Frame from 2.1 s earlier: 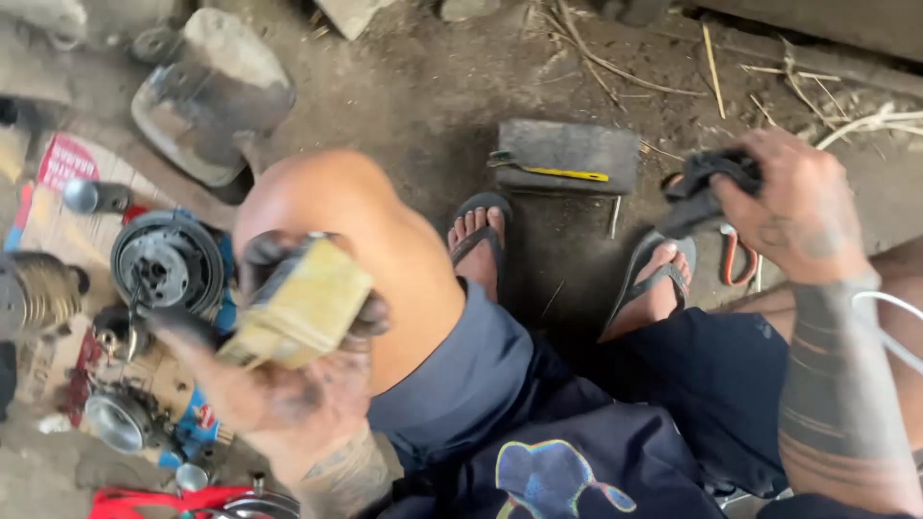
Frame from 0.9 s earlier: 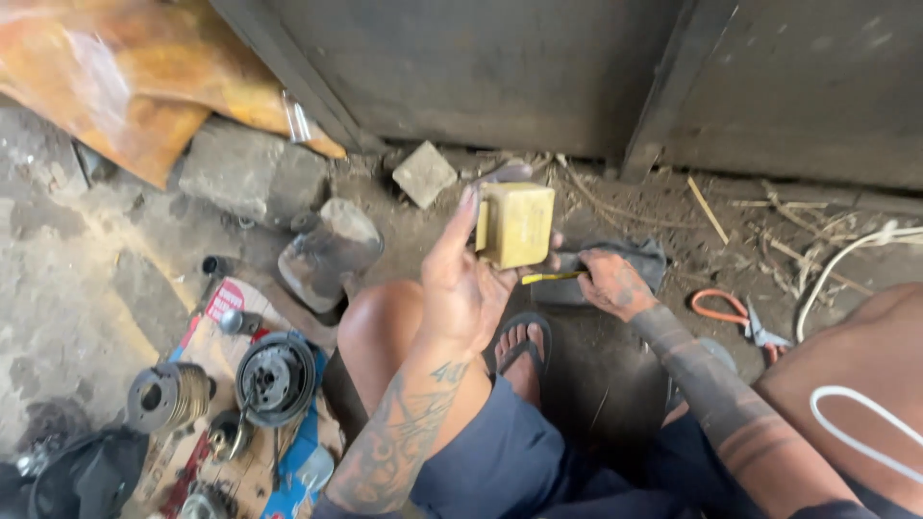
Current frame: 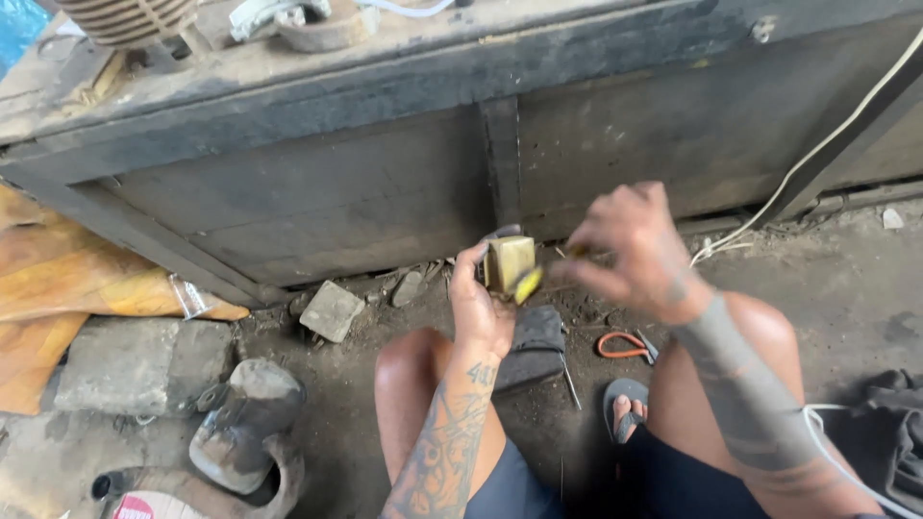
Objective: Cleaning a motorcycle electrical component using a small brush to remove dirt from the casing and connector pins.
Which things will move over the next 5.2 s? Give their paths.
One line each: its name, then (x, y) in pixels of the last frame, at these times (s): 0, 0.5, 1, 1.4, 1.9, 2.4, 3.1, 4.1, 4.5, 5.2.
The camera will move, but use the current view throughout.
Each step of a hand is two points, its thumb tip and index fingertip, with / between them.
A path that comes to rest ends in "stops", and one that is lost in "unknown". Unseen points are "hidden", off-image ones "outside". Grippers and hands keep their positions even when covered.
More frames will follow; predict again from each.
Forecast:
beige box-shaped electrical module: (511, 264) (489, 283) (498, 285) (493, 285) (495, 293) (500, 297) (502, 295) (489, 290) (435, 284) (456, 295)
small yellow-and-black brush: (574, 255) (560, 238) (577, 221) (553, 254) (575, 234) (571, 234) (557, 258) (571, 242) (540, 295) (530, 298)
left hand: (480, 243)/(507, 226) (461, 257)/(490, 247) (468, 259)/(501, 257) (465, 260)/(500, 255) (464, 261)/(499, 267) (468, 265)/(503, 274) (470, 265)/(504, 267) (453, 265)/(495, 252) (392, 286)/(428, 234) (432, 305)/(459, 253)
right hand: (551, 268)/(577, 256) (536, 260)/(558, 248) (538, 254)/(554, 244) (515, 290)/(530, 277) (532, 264)/(549, 252) (533, 262)/(546, 252) (519, 286)/(531, 282) (541, 261)/(548, 258) (527, 302)/(517, 289) (517, 315)/(497, 287)

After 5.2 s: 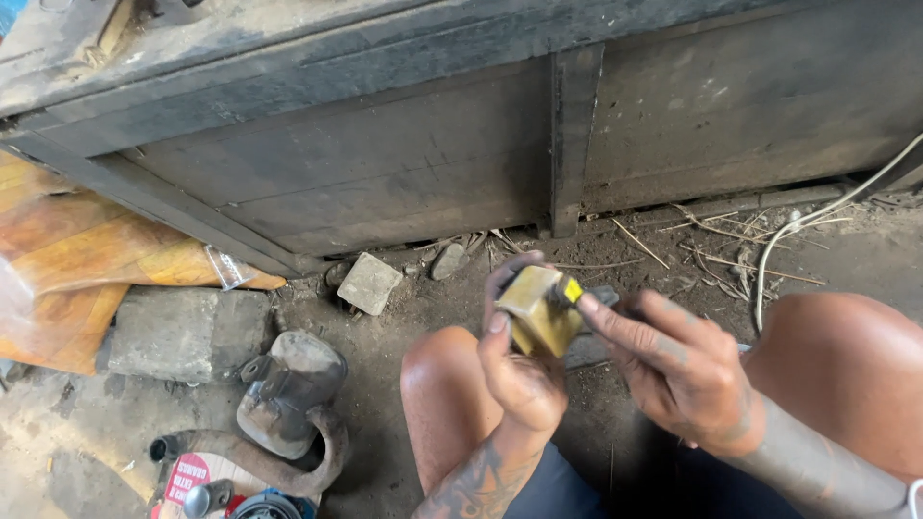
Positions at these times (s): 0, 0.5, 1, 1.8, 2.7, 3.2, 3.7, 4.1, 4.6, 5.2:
beige box-shaped electrical module: (537, 310) (520, 315) (532, 317) (527, 313) (508, 355) (566, 317) (565, 324) stops
small yellow-and-black brush: (637, 327) (637, 337) (650, 328) (640, 327) (742, 271) (695, 318) (690, 334) (691, 334) (681, 344) (693, 325)
left hand: (510, 324)/(539, 256) (495, 327)/(519, 260) (501, 331)/(522, 270) (500, 320)/(529, 262) (454, 338)/(517, 295) (520, 292)/(565, 263) (516, 289)/(573, 280) (519, 293)/(576, 286) (525, 294)/(584, 290) (523, 293)/(581, 291)
right hand: (607, 334)/(588, 304) (607, 349)/(582, 321) (613, 340)/(587, 310) (612, 346)/(578, 316) (710, 296)/(715, 247) (653, 330)/(651, 298) (635, 351)/(623, 335) (635, 338)/(623, 328) (631, 367)/(616, 351) (635, 327)/(624, 310)

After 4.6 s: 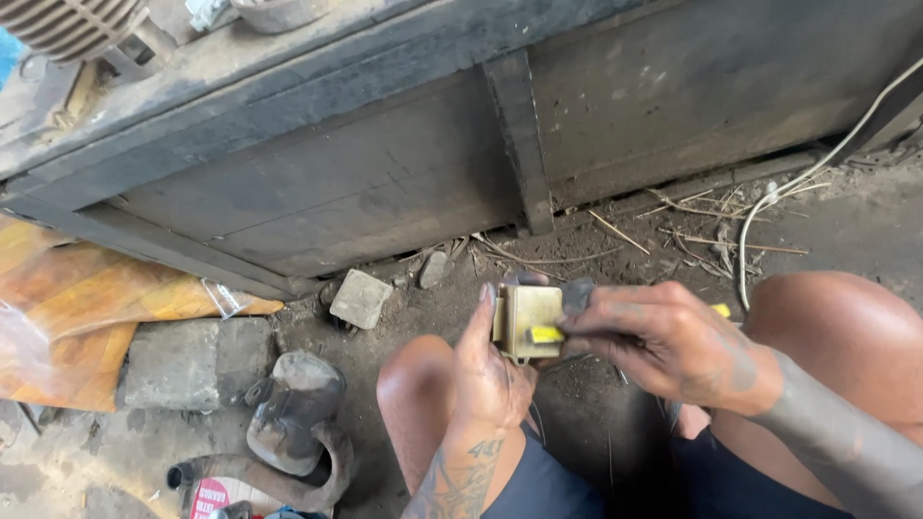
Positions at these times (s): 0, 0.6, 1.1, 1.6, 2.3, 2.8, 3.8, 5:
beige box-shaped electrical module: (531, 321) (525, 323) (508, 346) (499, 369) (510, 327) (524, 334) (533, 341) (502, 352)
small yellow-and-black brush: (629, 323) (639, 302) (705, 233) (685, 242) (636, 302) (639, 314) (624, 321) (662, 285)
left hand: (484, 291)/(541, 280) (482, 290)/(536, 282) (459, 313)/(519, 295) (454, 339)/(511, 325) (467, 309)/(508, 282) (480, 309)/(522, 291) (486, 315)/(535, 296) (453, 331)/(508, 302)
right hand: (585, 350)/(568, 336) (586, 311)/(571, 296) (660, 223)/(652, 204) (649, 251)/(661, 217) (583, 316)/(575, 304) (588, 327)/(575, 312) (579, 344)/(568, 332) (623, 300)/(628, 272)

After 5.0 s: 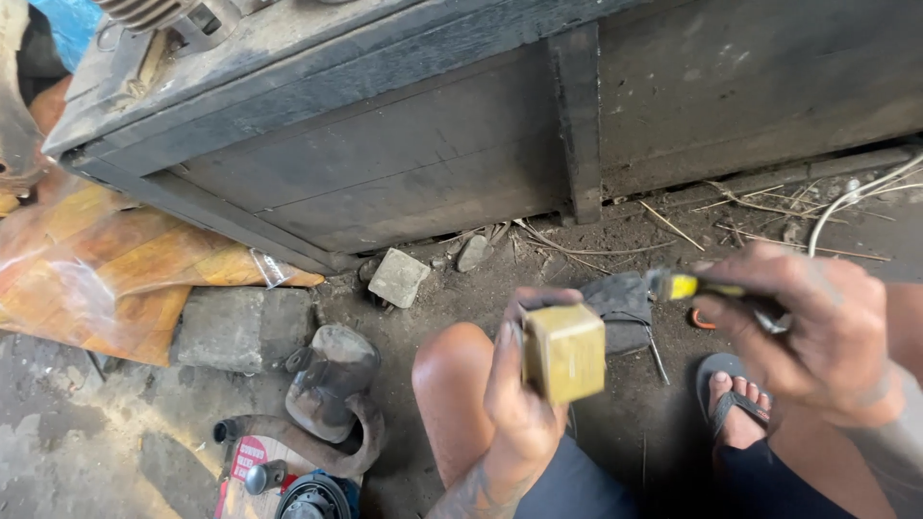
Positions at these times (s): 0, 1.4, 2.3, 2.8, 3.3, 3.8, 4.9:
beige box-shaped electrical module: (564, 353) (584, 336) (574, 334) (571, 337) (572, 334) (566, 318) (551, 299)
small yellow-and-black brush: (750, 294) (704, 332) (694, 347) (700, 344) (708, 325) (732, 295) (697, 291)
left hand: (513, 327)/(573, 301) (541, 306)/(593, 290) (527, 300)/(582, 290) (522, 298)/(579, 291) (522, 299)/(580, 288) (524, 291)/(574, 274) (508, 298)/(546, 255)
right hand: (700, 307)/(710, 277) (643, 350)/(627, 334) (638, 362)/(622, 349) (654, 361)/(624, 343) (648, 335)/(630, 320) (661, 283)/(651, 276) (650, 336)/(622, 311)

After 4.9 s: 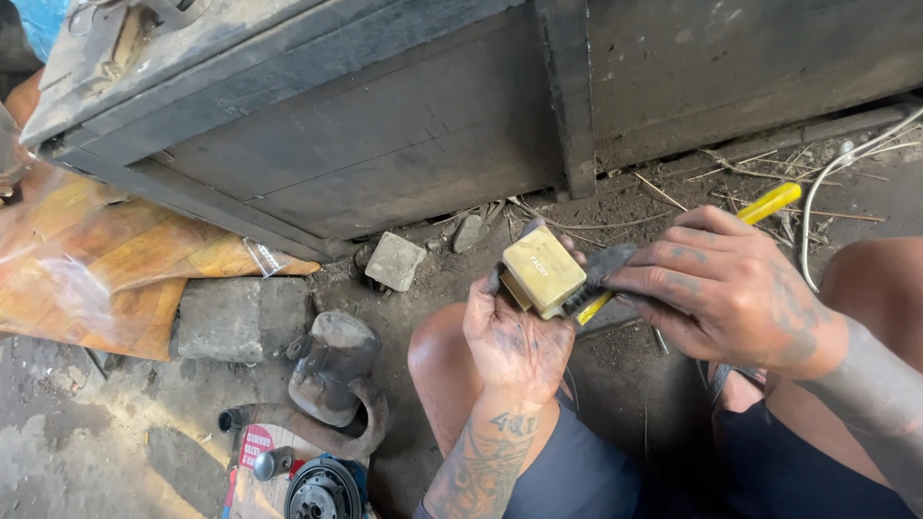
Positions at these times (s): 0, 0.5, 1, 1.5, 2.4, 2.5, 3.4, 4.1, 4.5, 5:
beige box-shaped electrical module: (541, 271) (533, 274) (556, 280) (552, 274) (539, 276) (541, 277) (500, 293) (530, 300) (510, 275) (545, 274)
small yellow-and-black brush: (684, 252) (673, 255) (660, 286) (662, 272) (670, 264) (662, 271) (748, 218) (766, 200) (695, 235) (671, 256)
left hand: (498, 272)/(535, 227) (490, 278)/(525, 222) (511, 280)/(544, 230) (502, 279)/(532, 235) (491, 283)/(518, 235) (488, 281)/(523, 234) (450, 303)/(490, 249) (472, 298)/(519, 253) (481, 275)/(501, 218) (497, 260)/(543, 233)
right hand: (640, 301)/(610, 276) (631, 289)/(599, 278) (637, 322)/(602, 305) (643, 311)/(605, 294) (644, 290)/(610, 284) (638, 302)/(601, 293) (698, 257)/(667, 237) (708, 220)/(708, 193) (649, 280)/(621, 264) (640, 289)/(598, 288)

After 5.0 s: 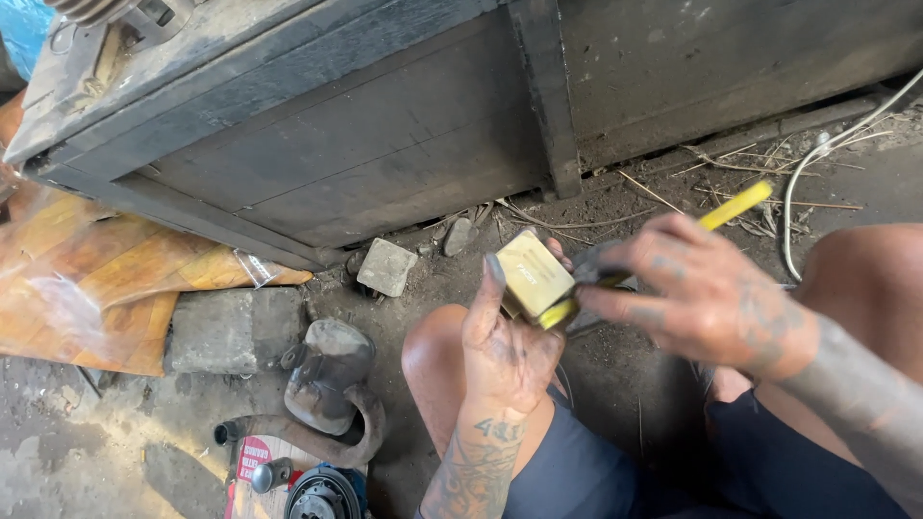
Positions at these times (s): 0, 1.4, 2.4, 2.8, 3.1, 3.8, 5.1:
beige box-shaped electrical module: (532, 275) (529, 279) (531, 280) (519, 305) (533, 311) (526, 264) (533, 282)
small yellow-and-black brush: (655, 254) (637, 273) (663, 259) (740, 186) (746, 196) (682, 241) (668, 259)
left hand: (484, 262)/(530, 234) (479, 265)/(530, 239) (488, 271)/(524, 244) (472, 293)/(523, 253) (488, 297)/(537, 262) (479, 256)/(517, 228) (478, 285)/(527, 251)
right hand: (627, 287)/(585, 288) (606, 316)/(576, 299) (642, 297)/(599, 285) (706, 199)/(697, 184) (721, 208)/(716, 191) (660, 276)/(650, 242) (629, 292)/(622, 283)

